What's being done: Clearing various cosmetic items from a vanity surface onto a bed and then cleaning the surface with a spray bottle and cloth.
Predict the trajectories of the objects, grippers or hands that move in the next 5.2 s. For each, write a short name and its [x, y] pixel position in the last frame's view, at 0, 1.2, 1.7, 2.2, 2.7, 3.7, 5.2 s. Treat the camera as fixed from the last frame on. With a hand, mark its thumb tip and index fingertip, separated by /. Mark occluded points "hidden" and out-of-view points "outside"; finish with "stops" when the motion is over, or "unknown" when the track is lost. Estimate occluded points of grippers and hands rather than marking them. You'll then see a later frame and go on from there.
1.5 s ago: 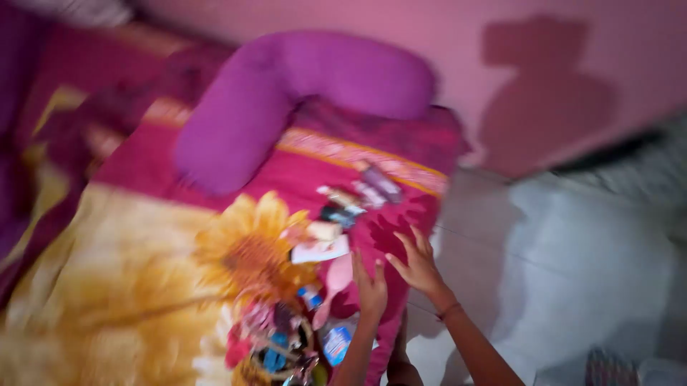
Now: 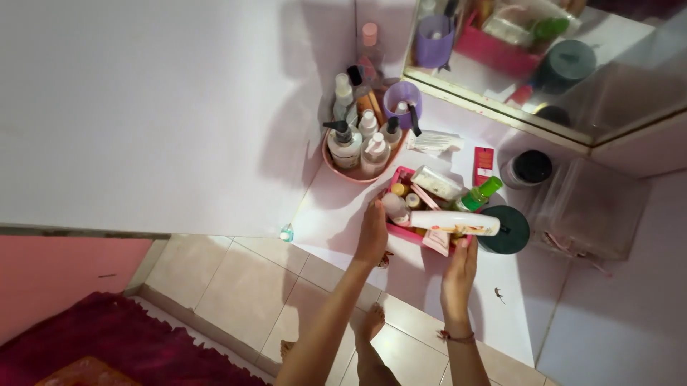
pink rectangular basket of cosmetics: [432, 212] outside outside outside outside hidden hidden
oval pink basket of bottles: [363, 137] [363, 137] [363, 137] [363, 137] [363, 137] [363, 137] [338, 203]
clear bottle with pink cap: [369, 54] [369, 54] [369, 54] [369, 54] [369, 54] [369, 54] [389, 88]
left hand: [378, 200]/[387, 190] outside outside outside outside [357, 200]/[337, 201] [331, 238]/[317, 221]
right hand: [465, 237]/[473, 223] outside outside outside outside [410, 169]/[414, 161] [389, 96]/[391, 77]

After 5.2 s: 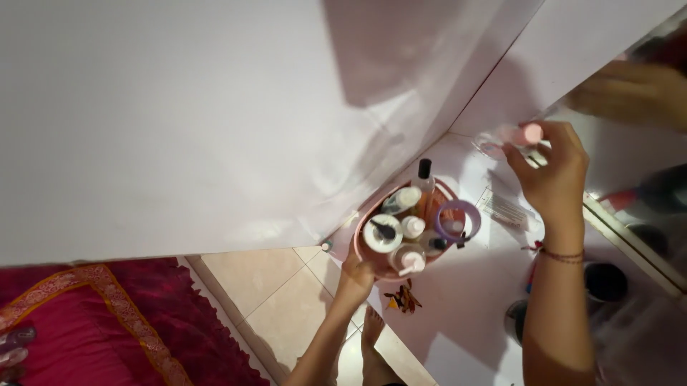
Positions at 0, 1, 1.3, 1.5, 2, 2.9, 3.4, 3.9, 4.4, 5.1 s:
oval pink basket of bottles: [406, 228] outside outside outside outside [14, 380] [11, 384] stops
clear bottle with pink cap: [509, 138] [162, 350] [55, 374] [30, 344] [0, 310] outside outside hidden hidden hidden
clear plastic box: [657, 377] [657, 377] [657, 377] [657, 377] [657, 377] [657, 377] [657, 377] [657, 377] [657, 377] [682, 372]
left hand: [384, 258]/[371, 232] outside outside outside outside [74, 383]/[93, 372] [140, 342]/[159, 330] [279, 377]/[299, 362] [523, 365]/[526, 338] [667, 366]/[636, 321]
right hand: [509, 147]/[523, 131] [162, 360]/[153, 347] [53, 376]/[41, 367] [35, 346]/[19, 337] outside [28, 299]/[51, 297] [185, 267]/[200, 259] outside outside outside

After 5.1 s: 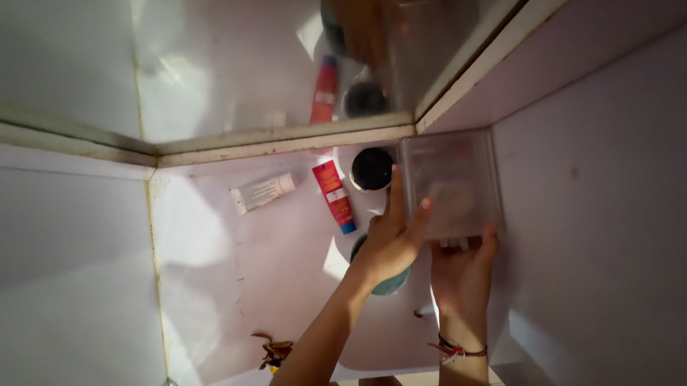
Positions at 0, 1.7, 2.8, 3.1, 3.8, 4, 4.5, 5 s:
clear plastic box: [451, 184] outside outside outside stops
red tube with blue cap: [334, 195] [334, 195] [334, 195] [334, 195] [334, 195] [334, 195] [365, 182] [406, 180]
small jar with black lid: [371, 169] [371, 169] [371, 169] [371, 169] [371, 169] [371, 169] [357, 189] [391, 182]
small white tube: [263, 193] [263, 193] [263, 193] [263, 193] [263, 193] [263, 193] [293, 211] [339, 325]
round jar with dark green lid: [381, 268] [381, 268] [381, 268] [381, 268] [381, 268] [381, 268] [381, 268] [385, 307]
left hand: [425, 206]/[400, 172] outside outside outside outside [302, 332]/[280, 308] [294, 222]/[296, 206] [382, 304]/[368, 312]

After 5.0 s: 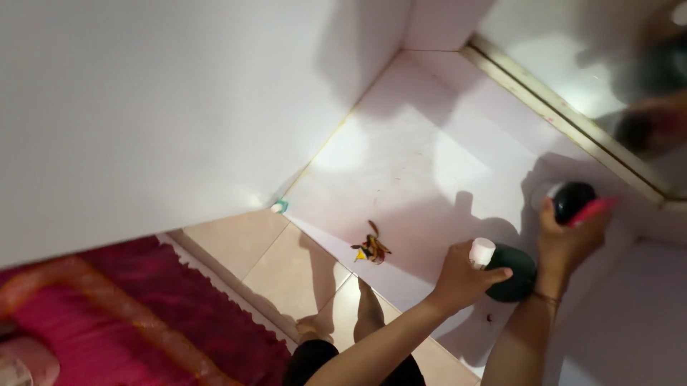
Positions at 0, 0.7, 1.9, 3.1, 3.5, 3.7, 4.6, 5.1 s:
red tube with blue cap: [593, 211] hidden [27, 366] outside outside outside outside outside
small jar with black lid: [567, 202] [520, 229] outside outside outside outside outside outside
small white tube: [481, 255] [420, 263] outside outside outside outside outside outside
round jar with dark green lid: [509, 274] [467, 291] outside outside outside stops
left hand: [509, 271]/[484, 266] [446, 288]/[456, 257] outside outside outside outside outside/[100, 383] [124, 352]/[142, 332]
right hand: [548, 200]/[608, 198] [501, 225]/[543, 211] outside/[43, 375] outside outside outside [52, 336]/[52, 328] [172, 350]/[173, 337]

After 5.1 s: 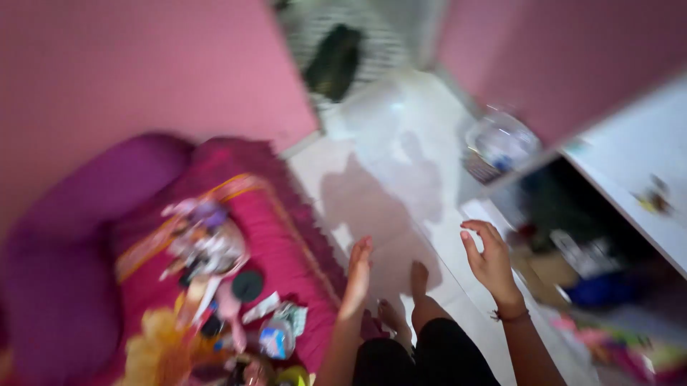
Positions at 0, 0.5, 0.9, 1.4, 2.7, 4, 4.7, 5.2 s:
tiny teal bottle with white cap: [577, 145] [577, 145] [570, 149] [463, 171] [161, 297] hidden hidden hidden
brown and yellow scraps: [654, 197] [654, 197] [654, 197] hidden hidden hidden [649, 204] [613, 217]
left hand: [368, 242]/[368, 238] [522, 214]/[515, 207] [548, 174]/[540, 172] [429, 192]/[433, 191] [236, 303]/[238, 297] [369, 277]/[369, 267] [562, 223]/[565, 221] [562, 216]/[568, 206]
right hand: [463, 234]/[463, 225] [568, 189]/[590, 176] [547, 159]/[563, 149] [457, 181]/[463, 173] [180, 291]/[174, 290] [419, 260]/[418, 247] [625, 213]/[664, 189] [603, 216]/[602, 215]

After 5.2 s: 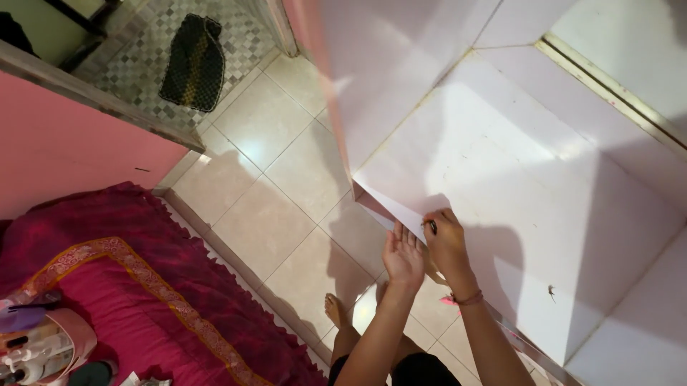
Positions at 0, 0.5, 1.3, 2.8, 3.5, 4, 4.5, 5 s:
brown and yellow scraps: [432, 225] [326, 208] [321, 98] hidden hidden hidden hidden hidden
green checked cloth: hidden hidden hidden [176, 361] [127, 368] [147, 350] [304, 306] [603, 322]
spray bottle with blue label: outside outside outside outside [188, 370] outside [251, 379] [377, 344]
left hand: [389, 231]/[400, 215] [316, 199]/[330, 183] [266, 170]/[285, 161] outside [166, 371]/[182, 363] outside/[188, 382] [258, 367]/[255, 349] [393, 346]/[401, 314]
right hand: [425, 224]/[423, 223] [326, 193]/[327, 187] [323, 141]/[321, 156] [182, 343]/[180, 342] [138, 343]/[135, 338] [161, 321]/[159, 320] [338, 304]/[327, 286] [566, 330]/[598, 327]

